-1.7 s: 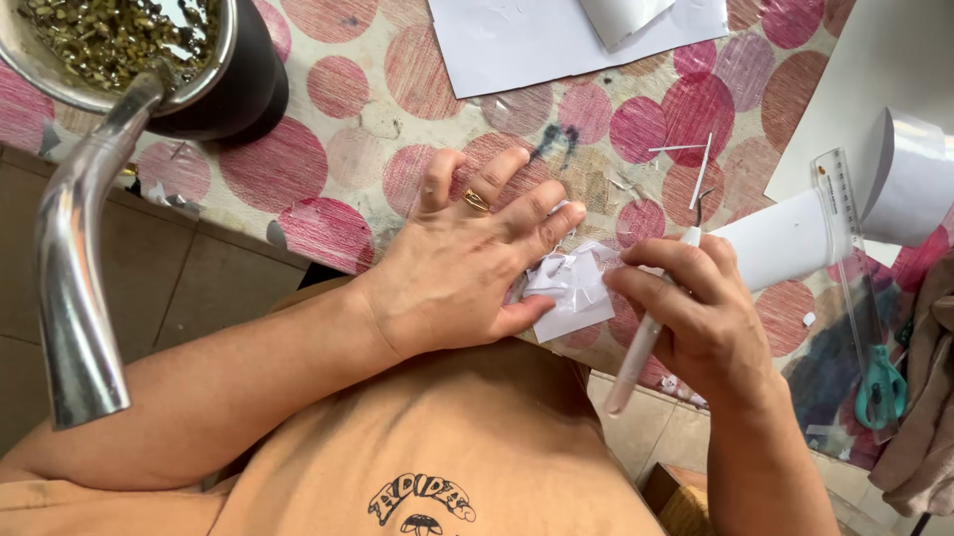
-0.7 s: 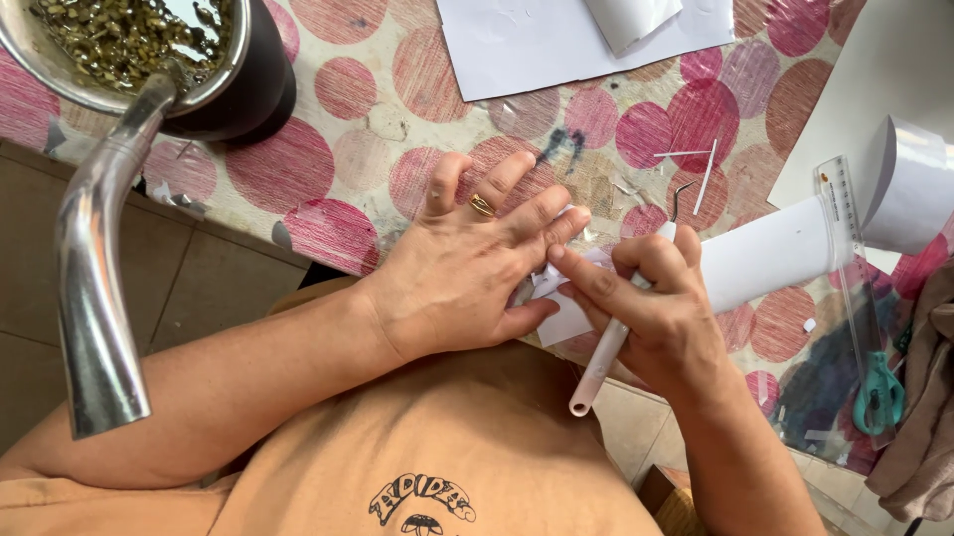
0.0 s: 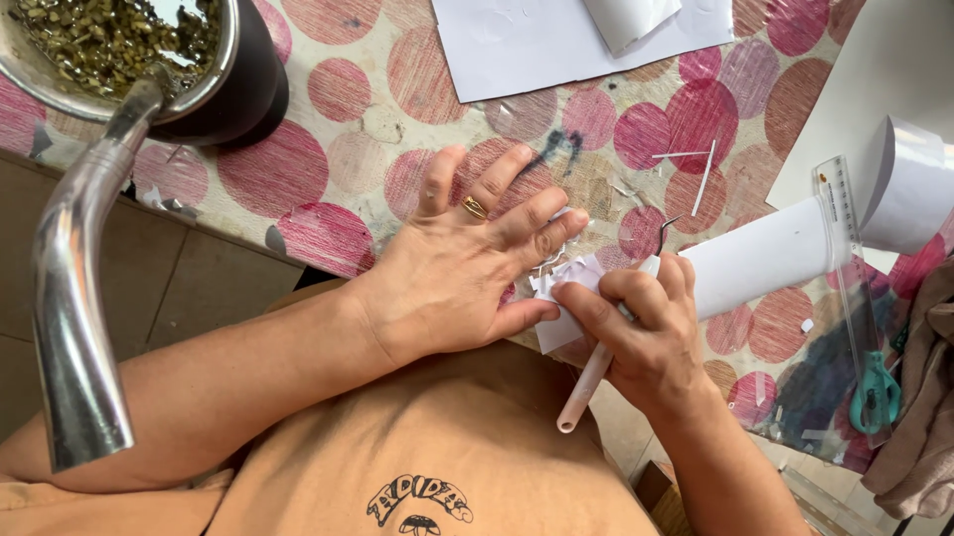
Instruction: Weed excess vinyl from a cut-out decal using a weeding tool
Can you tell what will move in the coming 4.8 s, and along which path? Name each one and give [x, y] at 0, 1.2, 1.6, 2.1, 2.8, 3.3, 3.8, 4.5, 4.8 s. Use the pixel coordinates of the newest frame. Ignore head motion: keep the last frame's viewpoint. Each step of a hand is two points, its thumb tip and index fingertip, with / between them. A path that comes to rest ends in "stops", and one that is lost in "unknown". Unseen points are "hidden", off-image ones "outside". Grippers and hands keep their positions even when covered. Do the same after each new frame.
white hooked weeding tool: [613, 337] [615, 358] [619, 363] [623, 371] [627, 384] [629, 387] [641, 395] [614, 356] [598, 344]
piece of excess white vinyl: [566, 298] [575, 299] [577, 300] [579, 302] [582, 304] [589, 306] [593, 309] [566, 307] [559, 306]
left hand: [553, 313]/[581, 212] [542, 274]/[579, 215] [545, 273]/[581, 216] [543, 274]/[581, 216] [540, 277]/[578, 215] [542, 275]/[578, 216] [545, 276]/[580, 217] [540, 300]/[579, 212] [542, 302]/[578, 210]
right hand: [569, 304]/[564, 286] [574, 325]/[580, 306] [580, 335]/[585, 313] [599, 331]/[594, 318] [608, 345]/[601, 328] [610, 342]/[601, 332] [609, 343]/[607, 337] [570, 293]/[567, 275] [563, 283]/[571, 276]

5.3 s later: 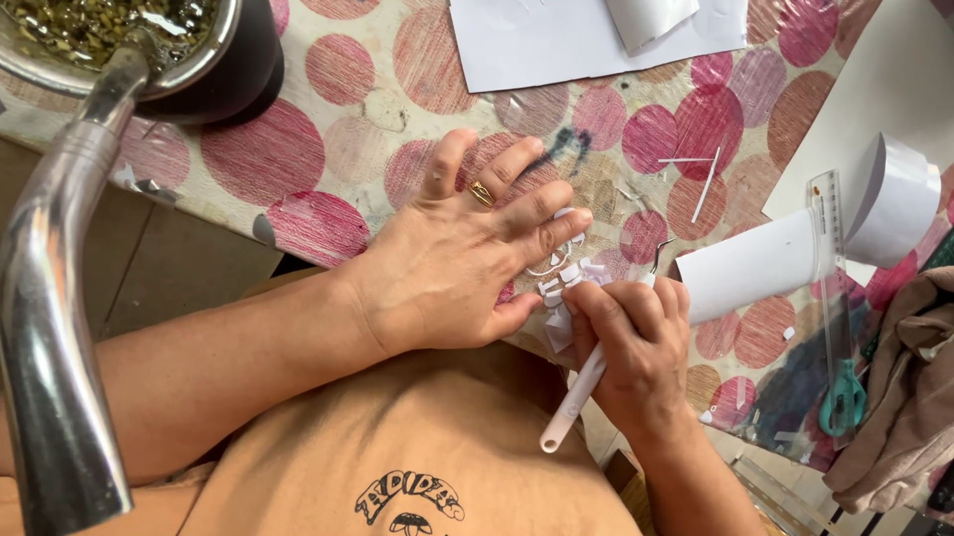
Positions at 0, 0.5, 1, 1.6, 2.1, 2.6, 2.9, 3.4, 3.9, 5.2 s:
white hooked weeding tool: [602, 354] [622, 370] [629, 375] [642, 394] [657, 449] [736, 456] [815, 377] [750, 299] stops
piece of excess white vinyl: [562, 310] [577, 309] [580, 311] [585, 315] [589, 324] stops
right hand: [574, 300]/[574, 291] [590, 317]/[597, 307] [599, 321]/[606, 312] [609, 337]/[618, 331] [620, 414]/[630, 379] [745, 486]/[713, 396] [697, 325]/[716, 307] [642, 285]/[654, 282] stops

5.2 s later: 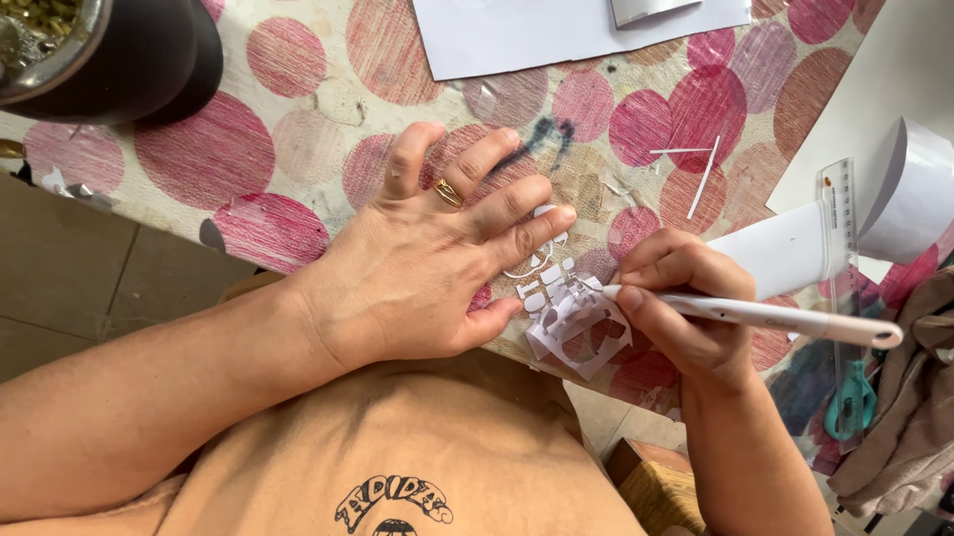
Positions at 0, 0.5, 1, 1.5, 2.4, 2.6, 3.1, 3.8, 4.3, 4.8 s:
white hooked weeding tool: [741, 311] [740, 309] [728, 320] [731, 306] [748, 311] [797, 371] [612, 376] [619, 401] [621, 376] [594, 361]
piece of excess white vinyl: [578, 329] [578, 329] [578, 329] [578, 329] [578, 329] [578, 329] [559, 327] [565, 326] [554, 332] [552, 333]
right hand: [619, 290]/[634, 290] [626, 292]/[639, 290] [607, 294]/[624, 296] [616, 293]/[629, 289] [633, 303]/[648, 301] [748, 301]/[720, 275] [569, 343]/[563, 316] [574, 346]/[573, 329] [571, 320]/[570, 300] [554, 312]/[556, 292]

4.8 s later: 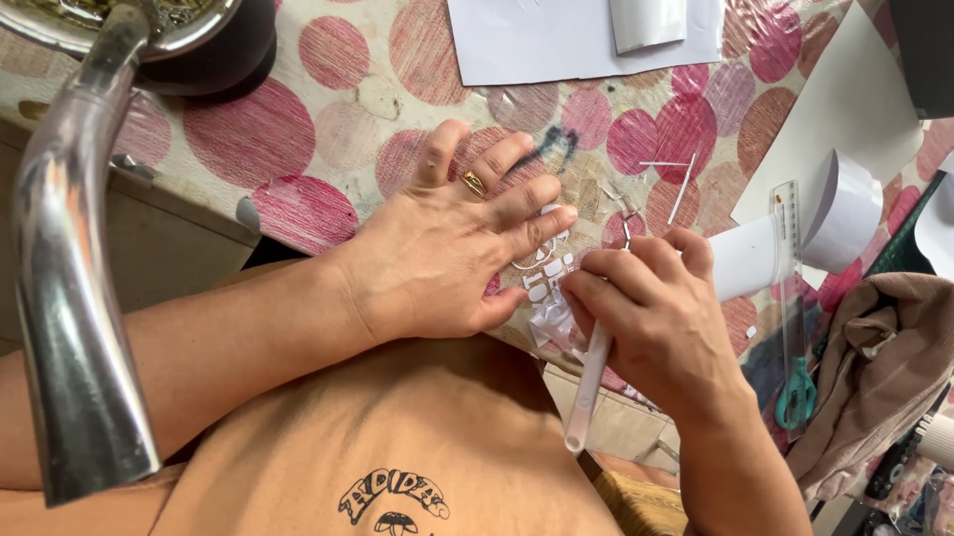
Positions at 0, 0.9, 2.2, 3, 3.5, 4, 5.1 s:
white hooked weeding tool: [601, 339] [641, 353] [635, 381] [660, 391] [647, 391] [647, 392] [728, 318]
piece of excess white vinyl: [556, 320] [566, 319] [566, 315] [570, 316] [572, 316] [584, 314] [592, 297]
left hand: [527, 297]/[569, 213] [529, 298]/[568, 211] [528, 296]/[568, 209] [533, 302]/[580, 210] [528, 300]/[623, 220] [551, 294]/[566, 293] [541, 303]/[566, 282]
right hand: [566, 296]/[566, 279] [591, 312]/[605, 294] [597, 315]/[620, 301] [616, 317]/[622, 300] [606, 311]/[613, 294] [604, 312]/[614, 294] [623, 298]/[639, 286]

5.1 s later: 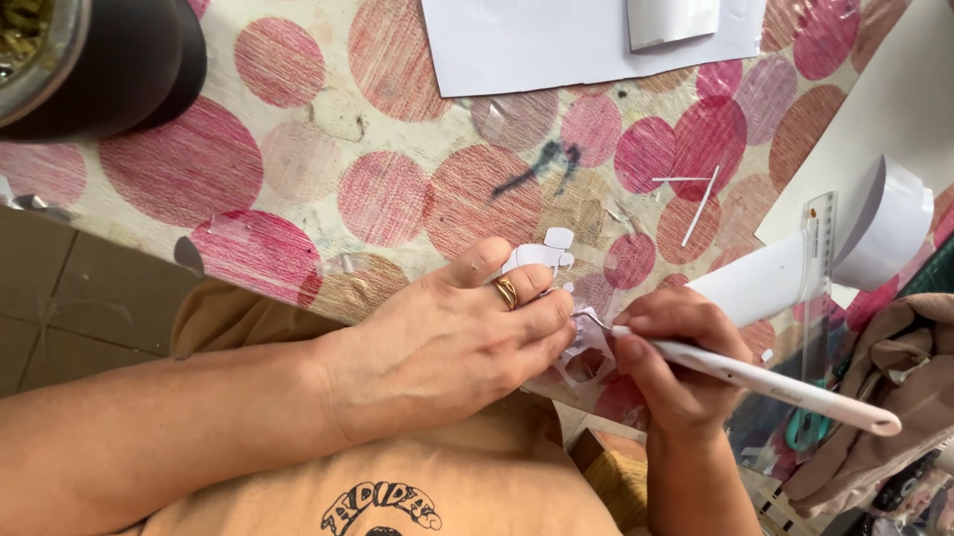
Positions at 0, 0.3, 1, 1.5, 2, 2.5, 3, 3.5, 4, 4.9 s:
white hooked weeding tool: [741, 374] [742, 377] [740, 376] [738, 381] [738, 385] [737, 384] [691, 421] [723, 400] [720, 399] [735, 384]
right hand: [622, 338]/[641, 326] [624, 336]/[644, 330] [621, 333]/[643, 328] [620, 334]/[640, 331] [619, 335]/[642, 333] [619, 335]/[643, 332] [593, 370]/[607, 365] [611, 346]/[632, 348] [609, 346]/[627, 349] [620, 341]/[639, 341]

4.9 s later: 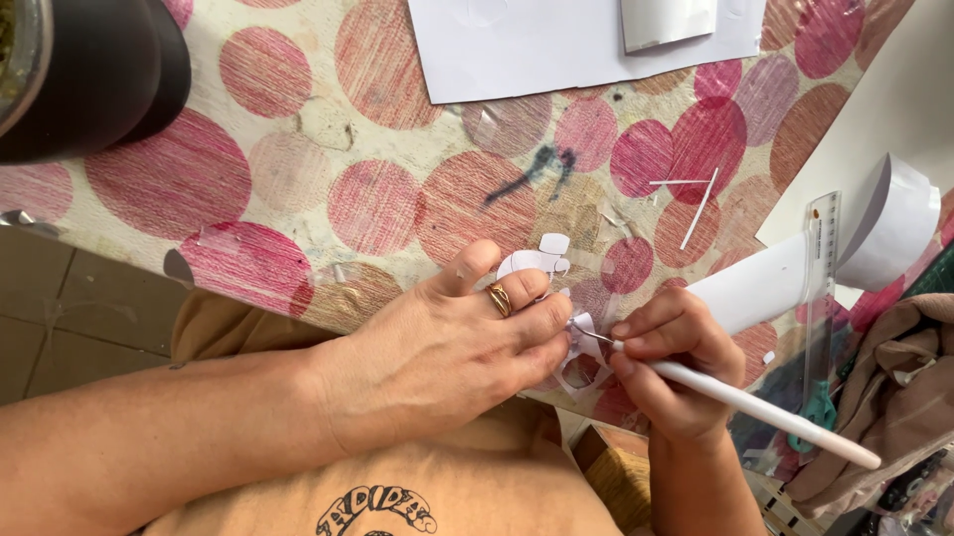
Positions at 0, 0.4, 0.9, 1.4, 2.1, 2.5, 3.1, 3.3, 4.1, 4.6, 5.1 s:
white hooked weeding tool: [730, 395] [727, 394] [724, 397] [735, 391] [615, 477] [622, 483] [617, 482] [619, 482] [792, 489] [739, 390] [718, 404]
piece of excess white vinyl: [581, 351] [581, 351] [581, 351] [581, 351] [555, 366] [554, 368] [552, 371] [554, 373] [575, 379] stops
left hand: [523, 359]/[555, 338] [527, 358]/[557, 337] [524, 362]/[556, 337] [527, 362]/[557, 339] [504, 336]/[598, 283] [496, 337]/[594, 286] [501, 336]/[595, 286] [501, 337]/[595, 283] [513, 349]/[576, 319] [510, 356]/[570, 347] [495, 352]/[567, 351]
right hand: [614, 349]/[633, 350] [609, 344]/[628, 345] [606, 343]/[626, 345] [619, 350]/[641, 347] [598, 382]/[607, 378] [604, 391]/[611, 384] [603, 397]/[606, 390] [602, 397]/[607, 392] [805, 467]/[747, 417] [622, 336]/[647, 348] [605, 342]/[634, 354]

